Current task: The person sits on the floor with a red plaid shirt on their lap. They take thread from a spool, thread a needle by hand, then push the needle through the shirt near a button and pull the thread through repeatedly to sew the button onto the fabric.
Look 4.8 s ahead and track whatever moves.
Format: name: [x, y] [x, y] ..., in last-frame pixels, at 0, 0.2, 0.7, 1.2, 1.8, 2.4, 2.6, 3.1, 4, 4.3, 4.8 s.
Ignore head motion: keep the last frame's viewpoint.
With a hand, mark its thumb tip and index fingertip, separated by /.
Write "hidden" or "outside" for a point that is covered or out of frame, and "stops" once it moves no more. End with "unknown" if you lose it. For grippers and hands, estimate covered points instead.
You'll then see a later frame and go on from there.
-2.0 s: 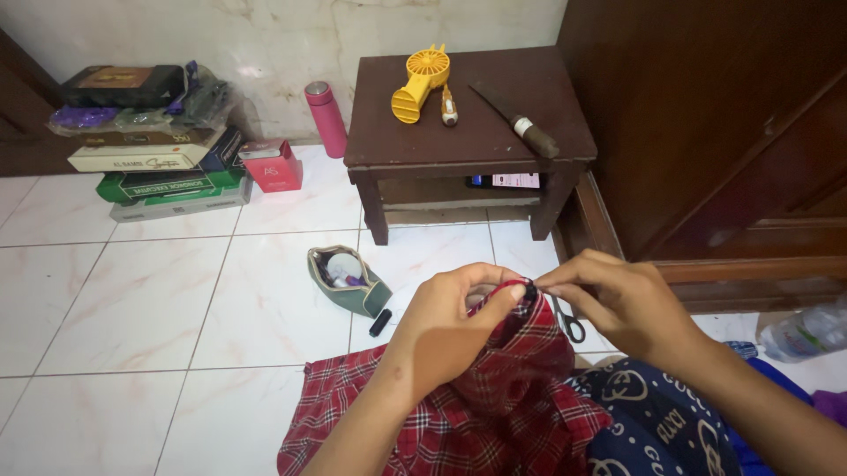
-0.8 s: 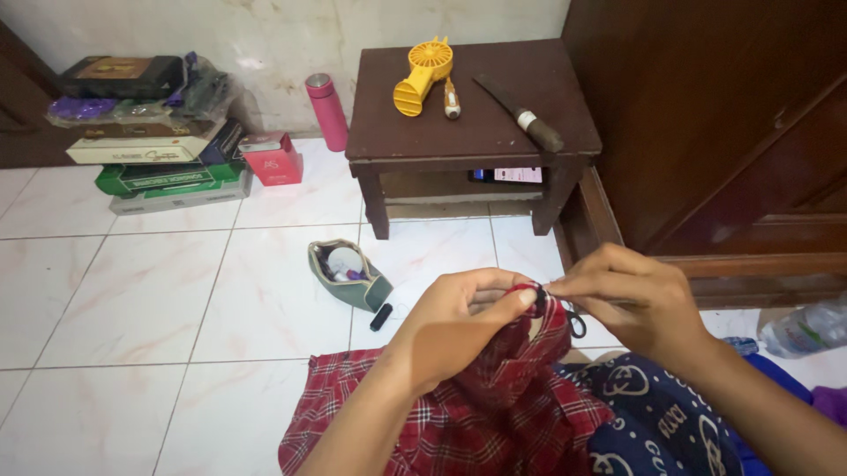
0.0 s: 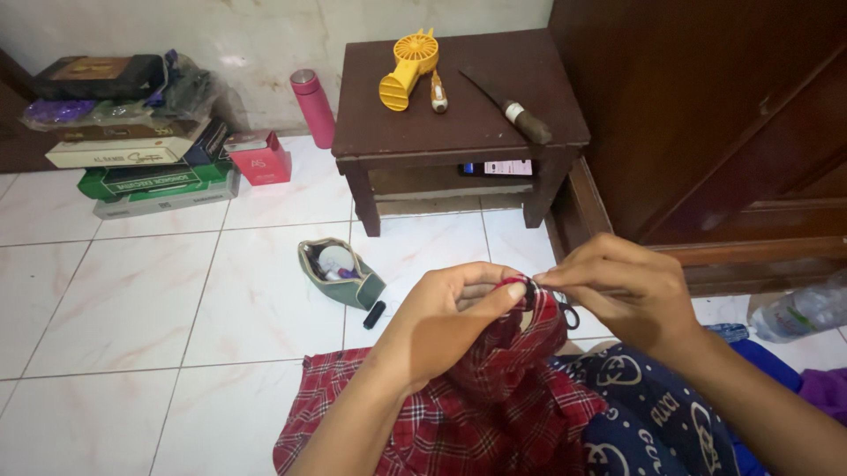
red plaid shirt: [470, 397] [469, 398] [475, 393] [460, 395] [468, 381] [503, 346] [502, 348] [465, 366] [465, 381] stops
sewing needle with thread: [535, 280] [537, 282] [535, 270] [521, 247] [498, 208] outside outside hidden hidden hidden hidden
left hand: [517, 291]/[529, 288] [521, 293]/[534, 292] [512, 281]/[519, 276] [483, 259]/[489, 254] [478, 261]/[479, 257] [504, 309]/[501, 298] [496, 305]/[492, 296] [471, 278]/[473, 275] [489, 288]/[493, 290] [493, 283]/[499, 283] [462, 274]/[460, 278]
right hand: [554, 291]/[544, 276] [555, 293]/[546, 279] [559, 281]/[545, 256] [518, 264]/[510, 234] [532, 158]/[519, 163] outside outside [606, 156]/[587, 171] [517, 270]/[522, 265] [517, 269]/[524, 263] [729, 81]/[692, 77]

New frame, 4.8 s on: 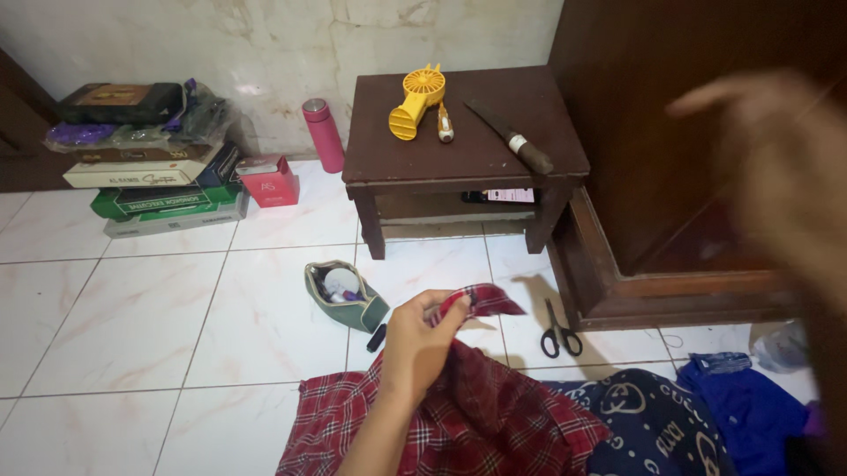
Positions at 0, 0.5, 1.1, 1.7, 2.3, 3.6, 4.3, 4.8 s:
red plaid shirt: [463, 407] [470, 403] [482, 400] [481, 405] [480, 415] [485, 423] [498, 418] [513, 391]
sewing needle with thread: hidden hidden [524, 294] [519, 301] [487, 297] [522, 336] [569, 173] [614, 14]
left hand: [467, 300]/[465, 304] [479, 293]/[482, 292] [490, 296]/[491, 292] [494, 296]/[492, 289] [504, 308]/[501, 291] [509, 318]/[511, 313] [510, 330]/[513, 325] [500, 326]/[502, 321]
right hand: [720, 123]/[686, 118] [629, 292]/[599, 262] [541, 308]/[552, 271] [535, 311]/[560, 293] [534, 301]/[533, 266] [552, 307]/[529, 316] [587, 169]/[572, 186] outside

